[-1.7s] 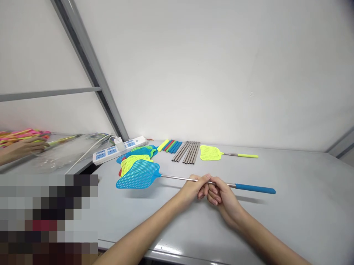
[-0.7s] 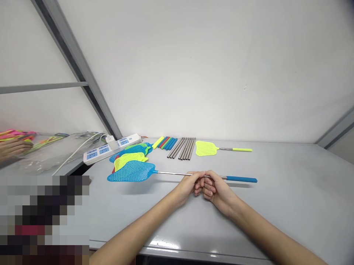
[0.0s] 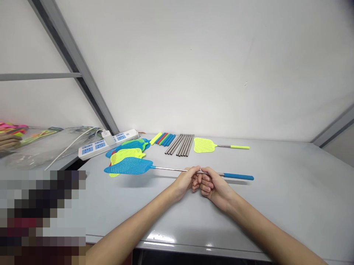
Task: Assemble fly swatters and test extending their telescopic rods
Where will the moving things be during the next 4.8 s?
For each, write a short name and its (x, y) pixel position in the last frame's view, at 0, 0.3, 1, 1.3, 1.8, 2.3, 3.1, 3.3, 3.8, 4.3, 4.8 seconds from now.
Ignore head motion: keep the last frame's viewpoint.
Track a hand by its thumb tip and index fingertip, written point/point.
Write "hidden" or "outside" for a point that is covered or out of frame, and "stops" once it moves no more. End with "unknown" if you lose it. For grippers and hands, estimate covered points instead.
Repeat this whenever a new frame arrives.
blue telescopic fly swatter: (176, 170) (177, 168) (175, 163) (175, 162) (178, 161) (184, 159) (181, 161) (178, 164) (177, 169) stops
left hand: (200, 166)/(199, 182) (198, 164)/(197, 182) (196, 161)/(190, 172) (195, 160)/(189, 171) (191, 157)/(185, 168) (187, 156)/(182, 162) (190, 156)/(185, 169) (196, 160)/(191, 172) (201, 166)/(196, 177) (200, 165)/(199, 181) (200, 166)/(200, 181)
right hand: (203, 169)/(210, 181) (203, 169)/(209, 179) (206, 163)/(215, 174) (208, 161)/(217, 173) (211, 160)/(220, 171) (214, 158)/(223, 169) (213, 158)/(223, 171) (210, 161)/(218, 176) (205, 166)/(210, 181) stops

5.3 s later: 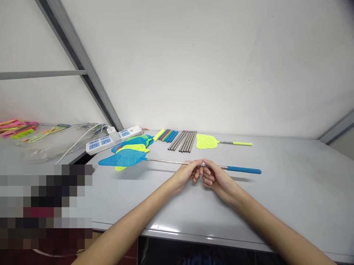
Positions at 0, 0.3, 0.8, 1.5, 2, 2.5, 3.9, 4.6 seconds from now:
blue telescopic fly swatter: (177, 163) (176, 163) (175, 164) (175, 164) (179, 162) (176, 165) (174, 156) (179, 152)
left hand: (201, 160)/(204, 174) (202, 162)/(203, 175) (200, 163)/(202, 175) (201, 163)/(203, 175) (198, 157)/(198, 174) (198, 155)/(202, 172) (192, 152)/(188, 164) (190, 149)/(188, 162)

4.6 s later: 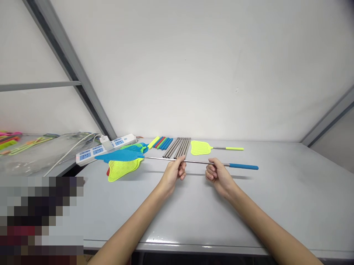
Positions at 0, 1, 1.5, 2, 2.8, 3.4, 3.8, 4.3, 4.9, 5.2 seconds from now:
blue telescopic fly swatter: (174, 160) (169, 162) (171, 164) (170, 162) (166, 163) (164, 165) (164, 164) (163, 164) (167, 163) (168, 171)
left hand: (185, 157)/(183, 170) (195, 163)/(200, 167) (203, 174)/(202, 168) (200, 173)/(198, 167) (198, 172)/(199, 170) (194, 171)/(199, 168) (195, 173)/(200, 170) (193, 174)/(197, 171) (194, 169)/(197, 168) (194, 166)/(196, 180)
right hand: (210, 159)/(217, 171) (207, 161)/(211, 174) (204, 164)/(204, 175) (205, 163)/(200, 175) (204, 163)/(199, 174) (205, 163)/(202, 176) (204, 163)/(196, 172) (203, 164)/(194, 173) (204, 162)/(198, 174) (200, 166)/(201, 182)

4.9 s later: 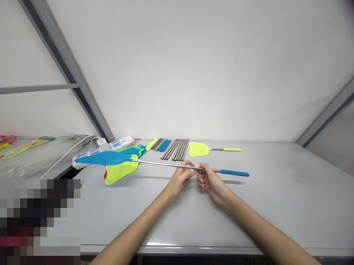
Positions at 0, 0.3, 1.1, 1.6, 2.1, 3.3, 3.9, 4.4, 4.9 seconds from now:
blue telescopic fly swatter: (165, 165) (167, 173) (161, 171) (167, 170) (164, 168) (163, 164) (161, 162) stops
left hand: (192, 170)/(195, 169) (192, 168)/(194, 182) (191, 168)/(197, 182) (190, 166)/(188, 181) (188, 163)/(190, 177) (187, 162)/(184, 169) (181, 161)/(176, 167) (180, 161)/(176, 168) (180, 159)/(179, 167)
right hand: (202, 164)/(196, 175) (198, 167)/(199, 183) (198, 170)/(202, 183) (197, 169)/(198, 184) (198, 166)/(203, 178) (203, 162)/(213, 170) (205, 161)/(215, 170) (205, 162)/(215, 170) (205, 163)/(212, 172)

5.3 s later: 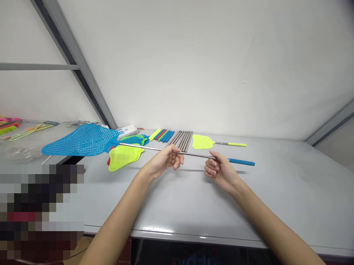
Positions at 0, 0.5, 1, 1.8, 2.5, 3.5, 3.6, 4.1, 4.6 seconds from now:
blue telescopic fly swatter: (158, 149) (165, 146) (160, 163) (163, 162) (160, 163) (159, 166) (159, 166) (155, 160) (156, 158)
left hand: (179, 150)/(181, 161) (178, 144)/(180, 157) (200, 160)/(199, 175) (197, 164)/(199, 175) (200, 164)/(196, 176) (199, 164)/(196, 175) (199, 163)/(194, 173) (197, 159)/(189, 167) (194, 157)/(186, 165)
right hand: (212, 152)/(218, 166) (213, 154)/(217, 167) (204, 160)/(206, 176) (201, 165)/(204, 176) (202, 165)/(208, 175) (203, 164)/(207, 174) (202, 163)/(207, 172) (205, 159)/(210, 167) (207, 158)/(213, 165)

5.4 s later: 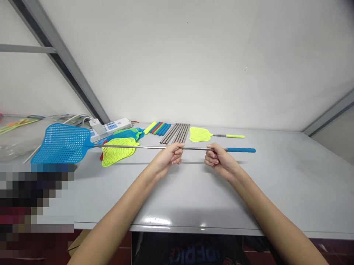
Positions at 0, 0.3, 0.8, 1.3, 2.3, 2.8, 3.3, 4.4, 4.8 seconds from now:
blue telescopic fly swatter: (148, 147) (149, 146) (151, 144) (154, 146) (145, 160) (148, 150) (146, 154) (138, 151) (138, 149)
left hand: (184, 145)/(174, 154) (183, 144)/(171, 152) (177, 141)/(166, 149) (177, 143)/(167, 151) (193, 153)/(196, 169) (196, 155)/(195, 166) (196, 155)/(196, 167) (190, 150)/(184, 159) (188, 148)/(181, 156)
right hand: (209, 146)/(217, 155) (210, 145)/(219, 153) (213, 143)/(223, 151) (215, 144)/(223, 152) (201, 153)/(210, 166) (200, 155)/(205, 168) (200, 155)/(205, 167) (204, 152)/(214, 161) (206, 150)/(217, 159)

